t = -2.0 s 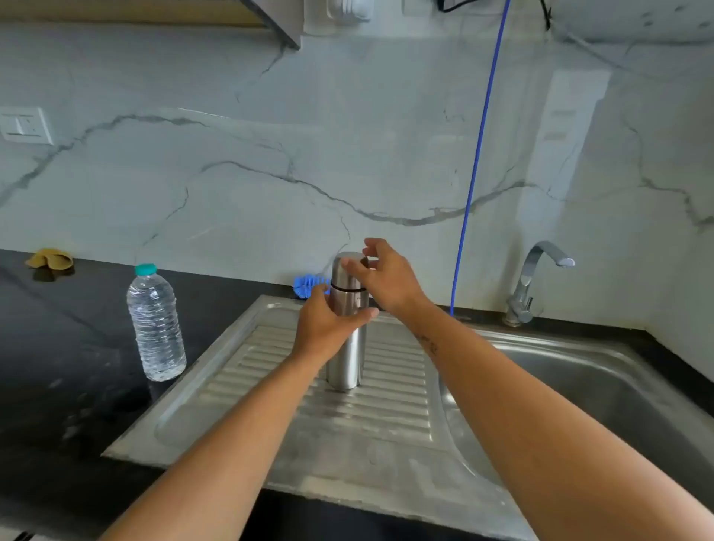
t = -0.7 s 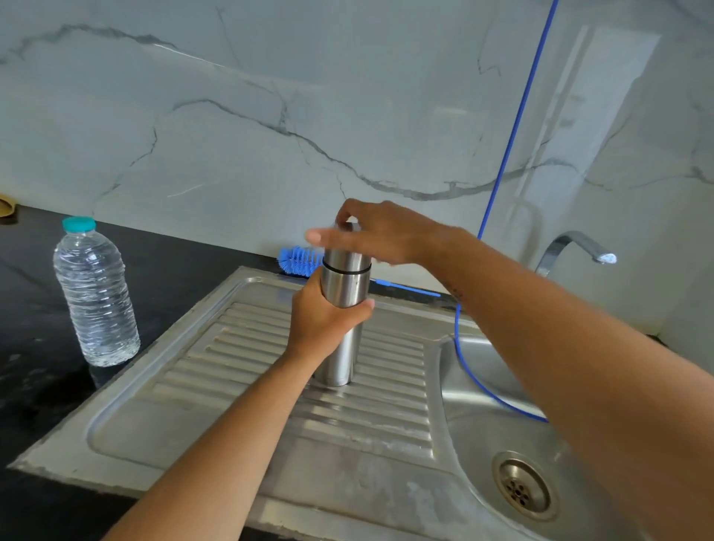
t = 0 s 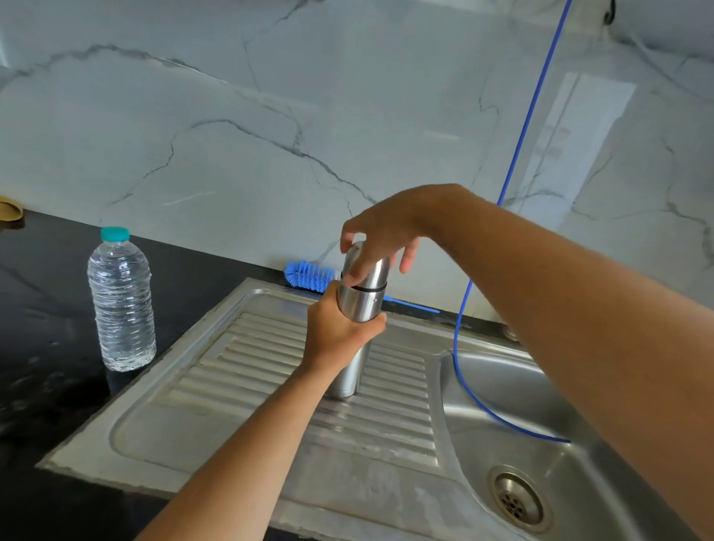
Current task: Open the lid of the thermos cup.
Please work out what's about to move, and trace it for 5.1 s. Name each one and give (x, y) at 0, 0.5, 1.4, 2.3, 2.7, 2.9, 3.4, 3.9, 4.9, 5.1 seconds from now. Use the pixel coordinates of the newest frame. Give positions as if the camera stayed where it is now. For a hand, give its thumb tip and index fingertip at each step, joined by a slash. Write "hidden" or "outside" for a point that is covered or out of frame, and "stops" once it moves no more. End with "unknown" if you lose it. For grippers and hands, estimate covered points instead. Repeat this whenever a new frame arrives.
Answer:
stainless steel thermos body: (354, 340) (352, 338) (351, 332) (327, 322) (318, 319) (304, 317) (288, 321) (283, 325) stops
steel cup-shaped thermos lid: (367, 268) (368, 267) (422, 245) (418, 378) stops
black thermos stopper: hidden hidden (374, 264) (336, 249) (329, 248) (310, 243) (294, 250) (285, 244) (289, 246) (290, 247)
left hand: (383, 320)/(363, 295) (382, 318)/(361, 296) (382, 321)/(362, 302) (353, 302)/(330, 286) (345, 300)/(320, 282) (332, 296)/(307, 278) (318, 299)/(292, 281) (310, 305)/(292, 289) stops
right hand: (349, 281)/(353, 256) (343, 274)/(363, 261) (401, 247)/(409, 217) (403, 380)/(432, 350) (364, 263)/(382, 257) (287, 225)/(328, 243) (274, 228)/(308, 242) (256, 237)/(292, 246) (270, 252)/(285, 234) (276, 248)/(290, 237)

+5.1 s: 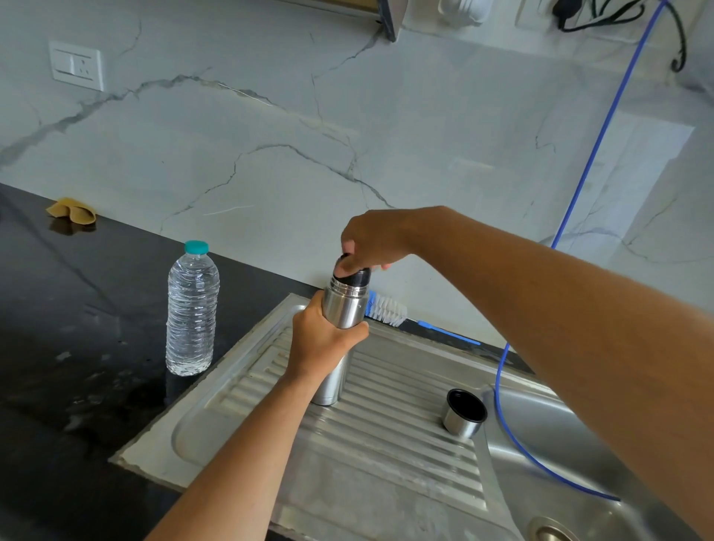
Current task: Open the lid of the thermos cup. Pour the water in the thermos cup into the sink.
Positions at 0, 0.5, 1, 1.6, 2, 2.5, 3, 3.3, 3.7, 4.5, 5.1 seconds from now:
stainless steel thermos body: (336, 342) (336, 342) (336, 344) (337, 340) (338, 335) (338, 335) (339, 335) (409, 353) (614, 419) (661, 451) (615, 472)
black thermos stopper: (353, 271) (354, 268) (351, 267) (356, 258) (434, 269) (396, 378) (392, 389) stops
left hand: (365, 329)/(349, 307) (366, 329)/(349, 306) (366, 329)/(349, 306) (366, 328)/(349, 306) (365, 328)/(349, 308) (366, 329)/(348, 308) (371, 328)/(351, 307) (455, 349)/(425, 320) (696, 446)/(642, 391) (626, 469)/(585, 445) (546, 540)/(500, 517)
right hand: (340, 271)/(352, 260) (337, 274)/(348, 258) (339, 279)/(340, 259) (337, 261)/(350, 252) (412, 278)/(441, 263) (384, 376)/(403, 355) (406, 354)/(420, 338) (444, 426)/(460, 386) (574, 448)/(583, 415) (621, 442)/(652, 418) (586, 494)/(587, 440)

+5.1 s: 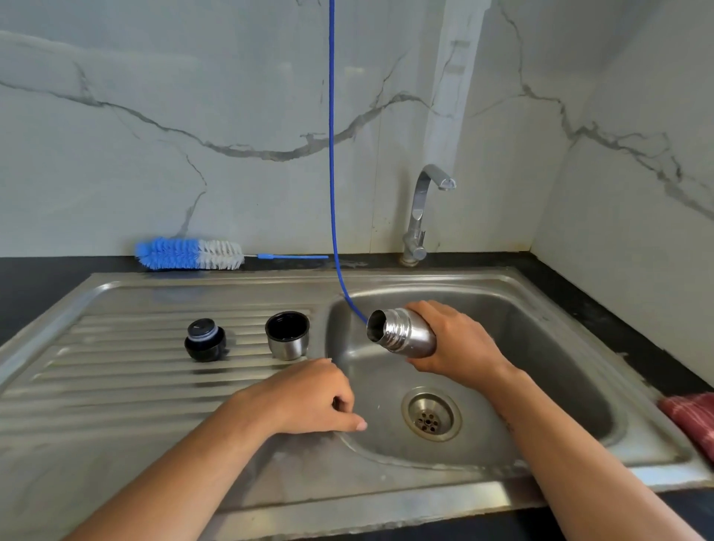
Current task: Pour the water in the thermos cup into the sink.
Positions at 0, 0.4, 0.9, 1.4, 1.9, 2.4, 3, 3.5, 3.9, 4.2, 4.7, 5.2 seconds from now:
stainless steel thermos body: (430, 334) (435, 325) (442, 316) (447, 309) (452, 305) (463, 302) (465, 301) (466, 298) (465, 297) (463, 297) (456, 299) (451, 300)
right hand: (410, 363)/(404, 315) (419, 350)/(405, 303) (430, 339)/(413, 293) (433, 334)/(416, 289) (442, 331)/(422, 286) (450, 326)/(433, 282) (452, 323)/(434, 281) (452, 321)/(433, 280) (452, 319)/(432, 280) (451, 319)/(429, 281) (442, 323)/(419, 288) (435, 325)/(407, 291)

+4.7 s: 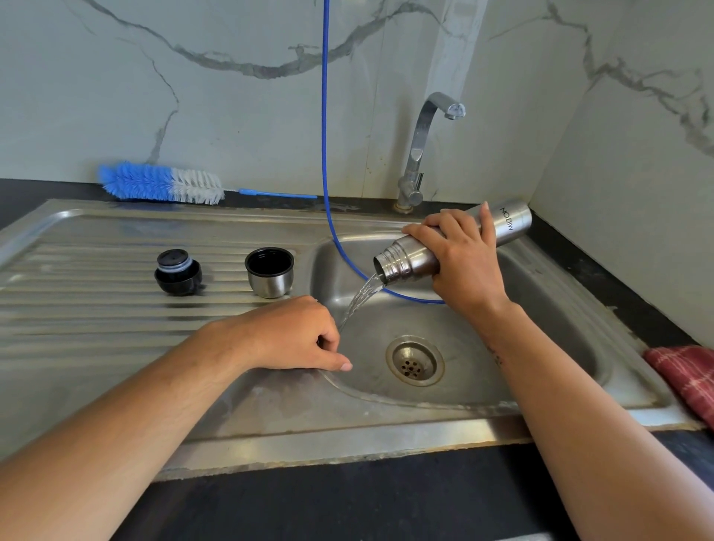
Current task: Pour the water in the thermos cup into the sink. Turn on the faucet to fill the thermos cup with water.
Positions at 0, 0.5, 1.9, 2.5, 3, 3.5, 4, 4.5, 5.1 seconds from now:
stainless steel thermos body: (453, 242) (447, 243) (442, 245) (420, 261) (430, 266) (428, 265) (423, 263) stops
left hand: (351, 363)/(316, 361) (351, 364)/(318, 360) (352, 365)/(318, 357) (365, 317)/(352, 317) (420, 171)/(416, 165) (412, 175)/(411, 178) (399, 197)/(395, 197) (397, 196)/(394, 199) (399, 197)/(391, 202)
right hand: (435, 268)/(414, 228) (427, 269)/(401, 231) (421, 278)/(395, 240) (393, 270)/(416, 231) (408, 258)/(432, 238) (405, 254)/(431, 237) (400, 254)/(426, 236) stops

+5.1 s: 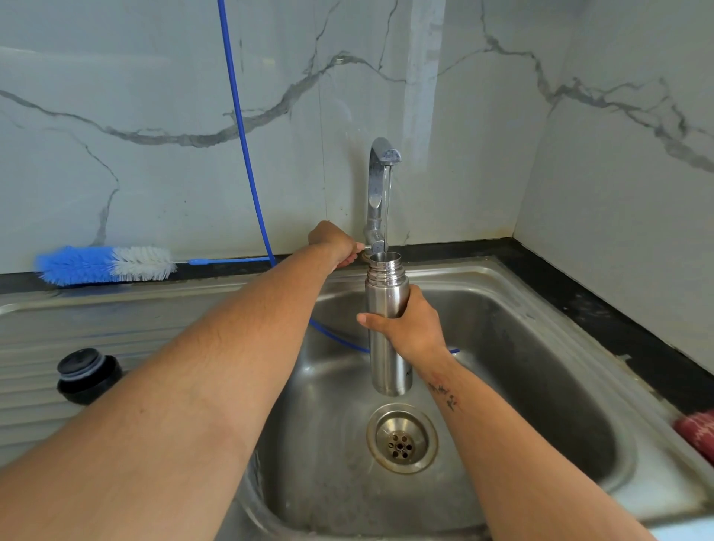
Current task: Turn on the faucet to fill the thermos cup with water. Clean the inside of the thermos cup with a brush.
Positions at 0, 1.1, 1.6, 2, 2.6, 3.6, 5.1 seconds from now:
stainless steel thermos body: (388, 323) (391, 323) (391, 324) (387, 320) (335, 298) outside outside
chrome faucet handle: (367, 247) (373, 238) (379, 235) (376, 241) stops
blue and white bottle brush: (137, 264) (137, 264) (137, 264) (137, 264) (137, 264) (139, 264) (173, 191)
left hand: (362, 247)/(353, 254) (362, 229)/(368, 234) (381, 223)/(382, 226) (377, 218)/(370, 205) (358, 354)/(324, 311) (11, 286)/outside outside
right hand: (359, 317)/(391, 290) (362, 316)/(394, 291) (361, 316)/(393, 290) (356, 310)/(385, 288) (329, 283)/(322, 264) (190, 263)/(202, 270) (244, 198)/(244, 199)

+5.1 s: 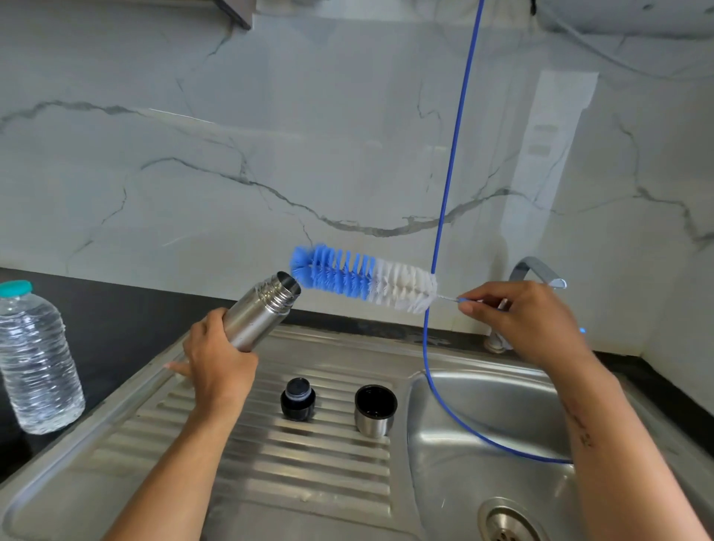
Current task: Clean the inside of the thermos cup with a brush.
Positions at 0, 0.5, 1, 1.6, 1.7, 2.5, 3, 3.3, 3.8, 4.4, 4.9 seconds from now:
stainless steel thermos body: (240, 327) (236, 336) (242, 337) (244, 338) (246, 337) (258, 335) (259, 338) (263, 339) (263, 336) (270, 335) (274, 333)
blue and white bottle brush: (393, 283) (391, 317) (401, 329) (408, 313) (407, 318) (384, 321) (366, 329) (356, 332) (345, 325) stops
left hand: (251, 362)/(231, 315) (234, 367)/(232, 318) (235, 372)/(242, 321) (232, 372)/(241, 322) (232, 371)/(242, 321) (246, 369)/(258, 319) (246, 370)/(260, 320) (247, 372)/(265, 322) (250, 368)/(266, 319) (257, 368)/(271, 318) (261, 363)/(274, 314)
right hand: (459, 306)/(459, 306) (458, 323)/(458, 321) (477, 333)/(476, 337) (481, 321)/(479, 318) (481, 324)/(478, 321) (450, 309)/(463, 315) (436, 320)/(448, 317) (429, 317)/(441, 334) (426, 312)/(454, 332) (406, 315)/(431, 328) (397, 309)/(441, 328)

